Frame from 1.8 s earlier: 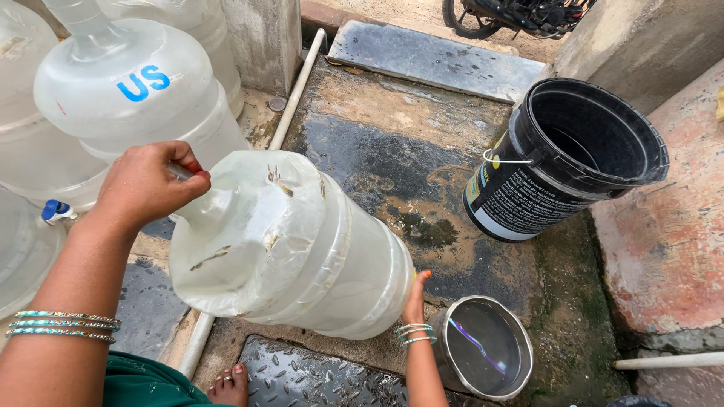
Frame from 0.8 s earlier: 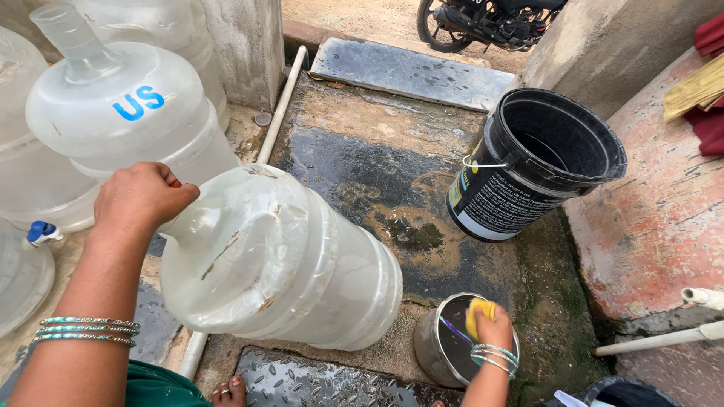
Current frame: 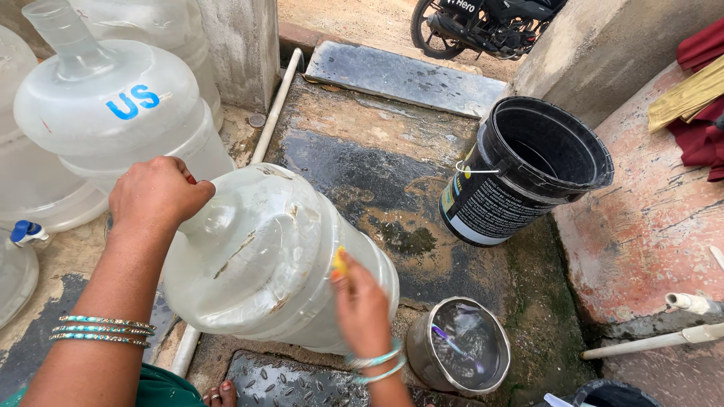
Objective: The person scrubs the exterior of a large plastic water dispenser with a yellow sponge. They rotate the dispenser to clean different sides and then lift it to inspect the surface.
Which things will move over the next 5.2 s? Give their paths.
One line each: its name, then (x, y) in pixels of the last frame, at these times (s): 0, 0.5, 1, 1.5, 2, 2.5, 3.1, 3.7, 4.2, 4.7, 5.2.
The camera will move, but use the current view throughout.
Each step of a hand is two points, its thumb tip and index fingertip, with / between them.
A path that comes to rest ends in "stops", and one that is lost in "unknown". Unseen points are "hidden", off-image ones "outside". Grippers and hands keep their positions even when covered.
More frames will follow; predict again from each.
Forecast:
large dented clear plastic water jug: (281, 260) (278, 259) (278, 264) (281, 264) (280, 268) (278, 262) (279, 259) (273, 262) (269, 277) (281, 271) (273, 262)
yellow sponge: (340, 263) (354, 257) (388, 286) (396, 279) (369, 272) (325, 261) (345, 274) (317, 210) (304, 188) (219, 255) (289, 233)
left hand: (200, 193)/(188, 187) (202, 195)/(190, 190) (200, 198)/(188, 193) (199, 199)/(187, 194) (193, 199)/(178, 195) (200, 198)/(187, 192) (227, 192)/(212, 181) (230, 189)/(216, 180) (244, 202)/(233, 191) (237, 196)/(225, 189) (219, 198)/(206, 191)
right hand: (340, 273)/(351, 257) (346, 284)/(360, 255) (383, 292)/(394, 278) (412, 281)/(401, 281) (408, 293)/(397, 290) (330, 297)/(342, 258) (325, 326)/(347, 279) (339, 247)/(330, 207) (303, 208)/(309, 180) (153, 353)/(184, 270) (258, 301)/(293, 228)

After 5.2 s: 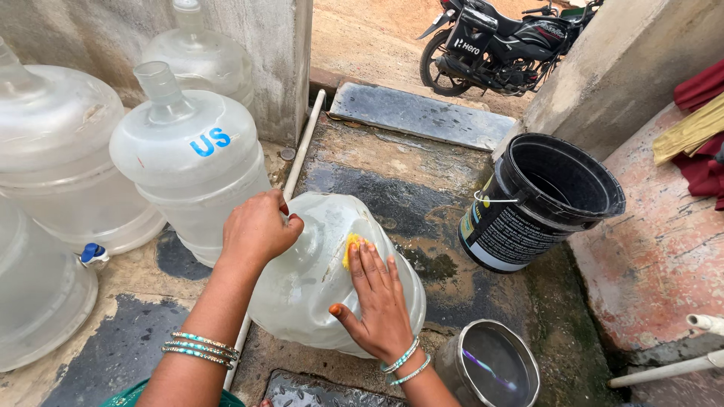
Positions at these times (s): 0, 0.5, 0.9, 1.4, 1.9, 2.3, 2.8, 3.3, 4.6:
large dented clear plastic water jug: (335, 276) (329, 272) (315, 270) (306, 270) (300, 264) (310, 268) (319, 303) (273, 310) (288, 310)
yellow sponge: (354, 250) (470, 252) (383, 274) (394, 293) (365, 297) (372, 306) (381, 317) (389, 326) (375, 306)
left hand: (293, 221)/(280, 215) (283, 222)/(271, 216) (240, 229)/(228, 226) (226, 236)/(214, 238) (215, 235)/(202, 240) (221, 248)/(208, 251) (203, 273)/(182, 290) (349, 286)/(334, 259) (357, 298)/(348, 270)
right hand: (332, 307)/(356, 246) (476, 260)/(475, 248) (376, 283)/(377, 267) (379, 303)/(399, 283) (333, 323)/(364, 295) (412, 292)/(405, 289) (409, 301)/(417, 300) (398, 319)/(390, 315) (370, 307)/(373, 300)

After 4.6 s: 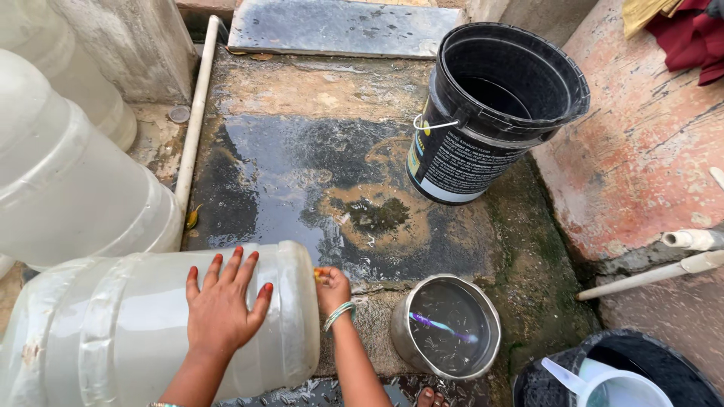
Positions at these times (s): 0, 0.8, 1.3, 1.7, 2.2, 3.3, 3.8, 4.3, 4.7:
large dented clear plastic water jug: (164, 330) (163, 330) (162, 332) (152, 330) (151, 334) (144, 369) (126, 383) (137, 364) (141, 362)
yellow sponge: (318, 275) hidden hidden (338, 295) (327, 265) (294, 299) (254, 316) stops
left hand: (266, 288)/(252, 254) (267, 294)/(253, 257) (267, 293)/(251, 258) (262, 294)/(246, 259) (260, 295)/(244, 259) (149, 349)/(71, 298) (220, 383)/(198, 311) (218, 393)/(202, 299) (223, 383)/(206, 293)
right hand: (313, 277)/(314, 269) (324, 296)/(320, 296) (317, 307)/(318, 303) (331, 289)/(325, 286) (318, 274)/(317, 265) (274, 335)/(277, 303) (286, 310)/(290, 281) (467, 300)/(456, 288) (337, 263)/(320, 272)

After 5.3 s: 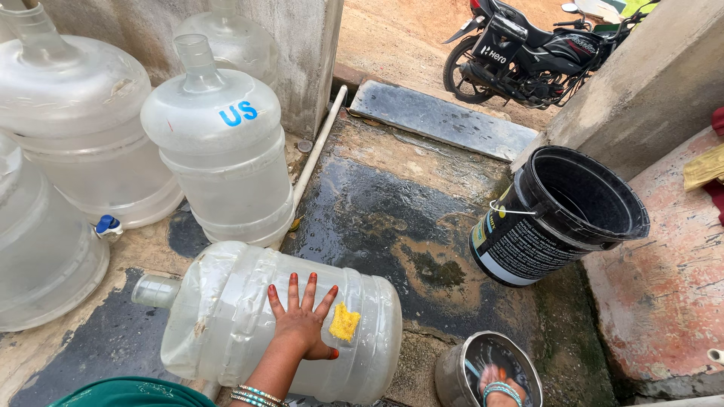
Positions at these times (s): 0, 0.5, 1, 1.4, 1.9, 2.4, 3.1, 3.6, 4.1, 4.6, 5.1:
large dented clear plastic water jug: (281, 322) (280, 322) (280, 320) (276, 320) (280, 318) (283, 317) (332, 332) (349, 331) (345, 324) (347, 324) (349, 332)
yellow sponge: (345, 323) (345, 323) (345, 323) (345, 323) (341, 316) (351, 297) (417, 294) (325, 290) (387, 280) (392, 277) (320, 309)
left hand: (336, 361)/(334, 288) (338, 360)/(335, 287) (339, 359)/(334, 286) (335, 358)/(332, 286) (335, 357)/(334, 283) (326, 358)/(325, 276) (286, 293)/(239, 285) (298, 293)/(261, 276) (295, 294)/(261, 278) (284, 290)/(260, 278) (292, 285)/(267, 271)
right hand: (519, 374)/(513, 367) (363, 326)/(379, 307) (461, 307)/(461, 308) (492, 334)/(480, 325) (336, 323)/(351, 293) (349, 306)/(358, 283) (409, 304)/(423, 289) (304, 310)/(324, 285) (368, 274)/(395, 268) (375, 273)/(395, 269) (298, 343)/(318, 303)

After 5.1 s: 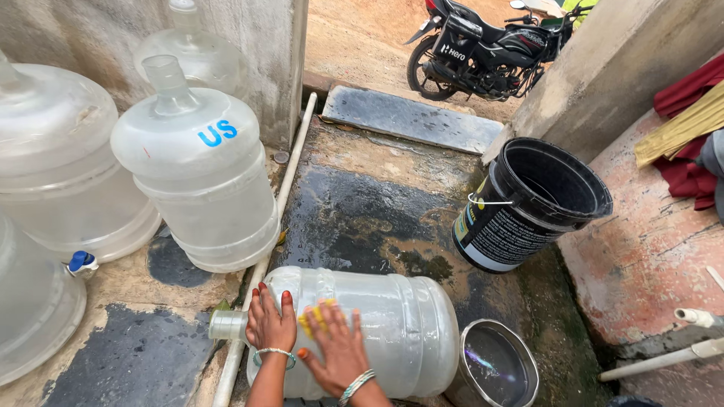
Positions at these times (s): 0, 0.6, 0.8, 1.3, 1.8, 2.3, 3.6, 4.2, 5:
large dented clear plastic water jug: (348, 333) (346, 328) (343, 330) (351, 313) (349, 327) (340, 330) (340, 322) (339, 320) (344, 317)
yellow sponge: (317, 315) (320, 337) (414, 321) (456, 304) (368, 295) (424, 296) (427, 289) (414, 293) (303, 267)
left hand: (287, 296)/(260, 285) (286, 288)/(268, 276) (286, 288)/(266, 276) (291, 299)/(250, 294) (297, 290)/(278, 284) (294, 289)/(279, 284) (280, 288)/(255, 277) stops
right hand: (302, 350)/(316, 310) (295, 384)/(308, 333) (391, 337)/(414, 309) (432, 301)/(444, 304) (341, 323)/(363, 287) (400, 307)/(429, 284) (402, 295)/(428, 281) (388, 307)/(418, 287) (294, 273)/(307, 259)

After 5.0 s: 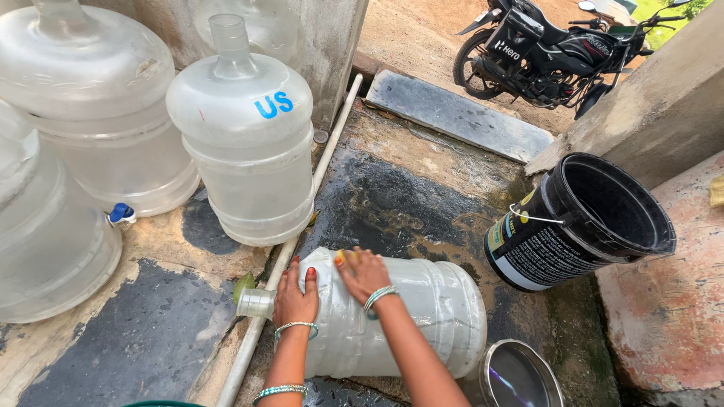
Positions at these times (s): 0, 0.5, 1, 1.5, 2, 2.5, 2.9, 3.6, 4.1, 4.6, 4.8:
yellow sponge: (343, 257) (431, 298) (359, 338) (488, 332) (492, 310) (358, 314) (451, 306) (476, 315) (393, 270) (355, 283) (354, 255)
left hand: (313, 270)/(294, 258) (312, 270)/(295, 258) (312, 270)/(296, 258) (307, 274)/(295, 261) (329, 281)/(312, 258) (330, 275)/(317, 256) (328, 273)/(318, 258) (328, 274)/(321, 259) (328, 274)/(321, 260) (319, 268)/(321, 256) (315, 268)/(320, 256)
right hand: (335, 262)/(347, 248) (406, 312)/(439, 289) (334, 385)/(353, 334) (472, 328)/(488, 327) (474, 304)/(493, 310) (325, 357)/(352, 303) (413, 317)/(451, 298) (452, 322)/(486, 309) (382, 278)/(397, 253) (336, 305)/(337, 275) (351, 257)/(356, 245)

